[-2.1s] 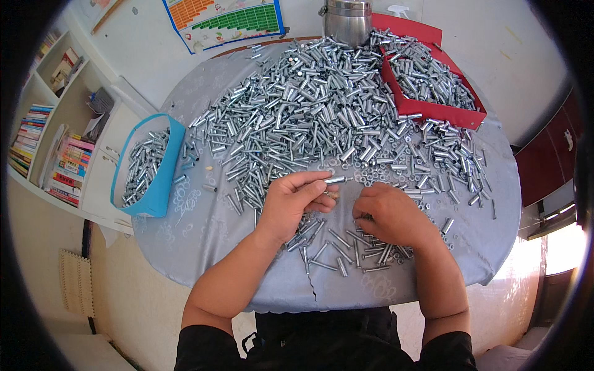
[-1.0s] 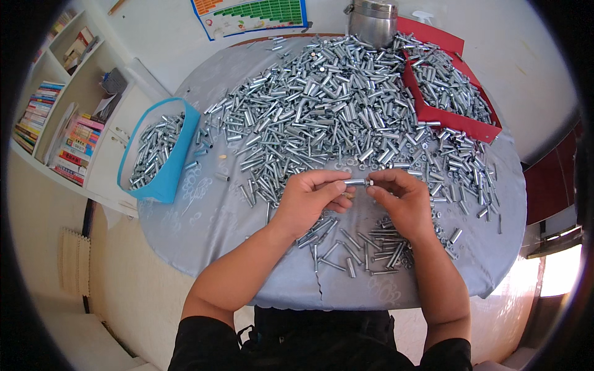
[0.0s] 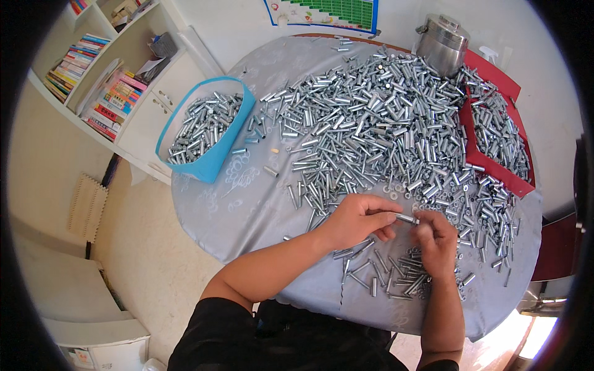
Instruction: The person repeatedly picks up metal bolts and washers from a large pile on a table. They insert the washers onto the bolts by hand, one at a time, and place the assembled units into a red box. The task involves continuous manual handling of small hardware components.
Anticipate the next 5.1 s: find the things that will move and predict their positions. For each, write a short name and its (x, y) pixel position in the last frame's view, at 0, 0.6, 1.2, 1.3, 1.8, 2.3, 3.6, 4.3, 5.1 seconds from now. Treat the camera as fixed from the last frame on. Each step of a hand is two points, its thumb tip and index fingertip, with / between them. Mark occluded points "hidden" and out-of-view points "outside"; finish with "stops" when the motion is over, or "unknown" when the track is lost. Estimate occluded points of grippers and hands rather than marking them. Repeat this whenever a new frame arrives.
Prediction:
silver bolt: hidden hidden hidden hidden hidden hidden (365, 191) (379, 196) (387, 207)
silver metal sleeve: hidden hidden hidden hidden hidden hidden hidden (414, 202) (395, 209)
left hand: (391, 217)/(400, 211) (390, 217)/(400, 213) (392, 217)/(401, 213) (392, 217)/(401, 213) (390, 216)/(397, 212) (374, 193)/(381, 188) (358, 195)/(359, 189) (370, 198)/(378, 192) (379, 211)/(388, 200)
right hand: (415, 225)/(416, 221) (414, 226)/(414, 227) (412, 231)/(417, 224) (411, 232)/(415, 225) (416, 226)/(417, 224) (458, 199)/(451, 187) (450, 199)/(446, 196) (421, 209)/(422, 199) (405, 220)/(410, 209)

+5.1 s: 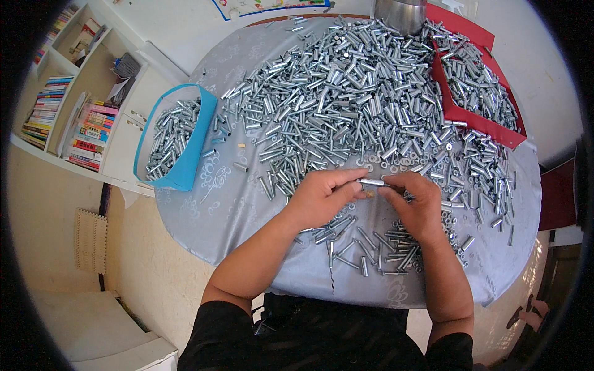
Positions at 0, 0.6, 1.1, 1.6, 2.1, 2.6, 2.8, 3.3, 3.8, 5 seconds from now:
silver bolt: (364, 181) (345, 152) (348, 153) (348, 155) (354, 162) (357, 168) (356, 167) (343, 150) stops
silver metal sleeve: (372, 183) (348, 152) (350, 153) (349, 155) (355, 162) (358, 168) (357, 167) (344, 150) stops
left hand: (355, 187)/(364, 174) (333, 158)/(338, 147) (337, 159)/(342, 148) (336, 160)/(341, 149) (343, 168)/(348, 158) (345, 173)/(352, 162) (343, 170)/(350, 160) (330, 157)/(336, 146) (335, 161)/(340, 150) (332, 159)/(340, 149)
right hand: (385, 192)/(388, 180) (404, 180)/(405, 175) (373, 174)/(379, 169) (378, 177)/(380, 175) (378, 170)/(379, 166) (371, 175)/(370, 162) (370, 173)/(369, 163) (357, 191)/(356, 184) (373, 160)/(372, 158) (361, 183)/(364, 173)

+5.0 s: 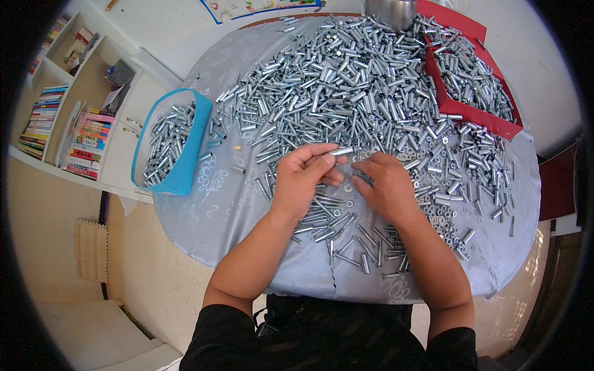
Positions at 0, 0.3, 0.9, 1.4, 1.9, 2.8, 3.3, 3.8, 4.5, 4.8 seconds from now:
silver bolt: (342, 151) (342, 153) (345, 155) (352, 161) (360, 166) (377, 159) (373, 172) (374, 173) (374, 173) (377, 182)
silver metal sleeve: (343, 151) (343, 153) (346, 155) (352, 161) (360, 166) (377, 159) (374, 172) (374, 173) (374, 173) (377, 182)
small silver nut: hidden hidden (362, 153) (366, 161) (376, 169) (391, 161) (389, 176) (386, 175) (386, 175) hidden
left hand: (328, 157)/(336, 147) (330, 159)/(336, 148) (333, 160)/(339, 150) (340, 166)/(346, 154) (346, 170)/(354, 159) (359, 159)/(369, 152) (356, 170)/(365, 164) (357, 172)/(366, 166) (357, 174)/(367, 167) (350, 164)/(355, 152)
right hand: (358, 181)/(361, 170) (354, 184)/(359, 174) (365, 159)/(367, 148) (369, 164)/(369, 162) (382, 177)/(382, 162) (395, 163)/(392, 157) (390, 184)/(389, 175) (387, 185)/(386, 178) (386, 181)/(386, 176) (392, 178)/(391, 178)

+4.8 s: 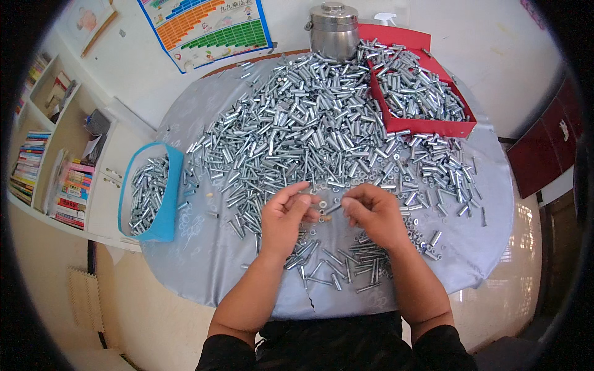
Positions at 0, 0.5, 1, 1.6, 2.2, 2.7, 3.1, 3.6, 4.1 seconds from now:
silver bolt: hidden hidden hidden (295, 218) (300, 197) (311, 201) (317, 203) (313, 204) (321, 208)
silver metal sleeve: hidden hidden hidden hidden hidden hidden (339, 193) (329, 199) (323, 208)
left hand: (306, 198)/(310, 186) (291, 193)/(296, 183) (283, 187)/(286, 179) (295, 220)/(294, 213) (301, 200)/(302, 196) (310, 206)/(315, 193) (314, 208)/(322, 195) (311, 210)/(320, 192) (317, 222)/(319, 183)
right hand: (345, 203)/(346, 203) (406, 137)/(400, 120) (384, 168)/(374, 169) (381, 169)/(373, 172) (345, 201)/(343, 192) (352, 191)/(345, 175) (346, 195)/(344, 184) (340, 202)/(338, 194) (334, 212)/(333, 202)

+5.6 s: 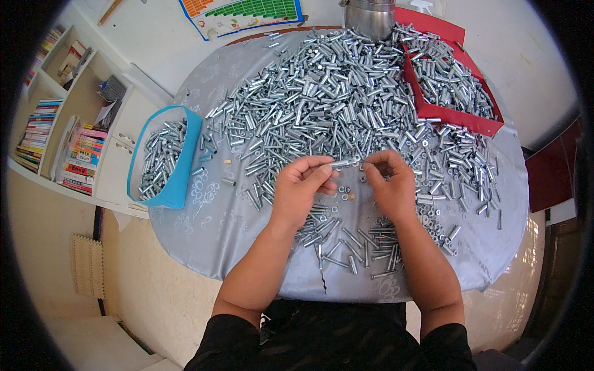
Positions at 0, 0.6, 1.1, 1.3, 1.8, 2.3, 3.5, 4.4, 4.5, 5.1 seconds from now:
silver bolt: (342, 163) (346, 171) (325, 155) (318, 150) (319, 151) (345, 167) (344, 168) (351, 175) stops
silver metal sleeve: (343, 163) (347, 171) (326, 155) (318, 150) (319, 151) (346, 167) (345, 168) (351, 175) stops
left hand: (327, 169)/(330, 160) (332, 173)/(338, 166) (309, 159)/(316, 152) (303, 157)/(308, 148) (304, 157)/(309, 149) (330, 170)/(334, 162) (330, 170)/(335, 164) (337, 176)/(342, 168) stops
right hand: (365, 170)/(368, 166) (359, 179)/(362, 167) (355, 186)/(356, 171) (346, 201)/(341, 188) (348, 201)/(345, 198) (371, 167)/(370, 163) (367, 184)/(368, 175) (368, 175)/(367, 176) (369, 175)/(367, 177) (370, 175)/(368, 169)

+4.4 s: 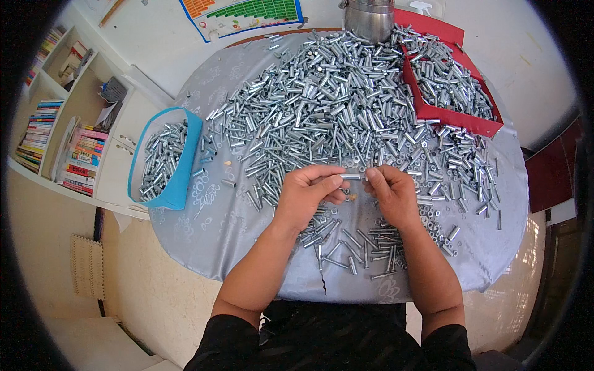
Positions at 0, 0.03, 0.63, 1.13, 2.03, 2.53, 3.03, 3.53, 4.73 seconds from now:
silver bolt: (351, 176) (352, 176) (351, 174) (350, 176) (353, 179) (350, 179) (352, 179) (357, 214) hidden
silver metal sleeve: (351, 176) (352, 176) (351, 174) (350, 176) (353, 179) (350, 179) (352, 179) (357, 214) hidden
left hand: (336, 178)/(341, 170) (337, 178)/(342, 170) (335, 176)/(341, 168) (334, 176)/(341, 169) (338, 180)/(345, 173) (336, 179)/(343, 172) (340, 181)/(346, 173) (324, 169)/(327, 157) (340, 181)/(346, 174)
right hand: (367, 176)/(366, 177) (368, 176)/(367, 178) (369, 176)/(368, 171) (369, 178)/(368, 177) (366, 180)/(365, 180) (364, 185)/(364, 185) (365, 181)/(362, 179) (369, 211)/(371, 211) (400, 157)/(391, 158)

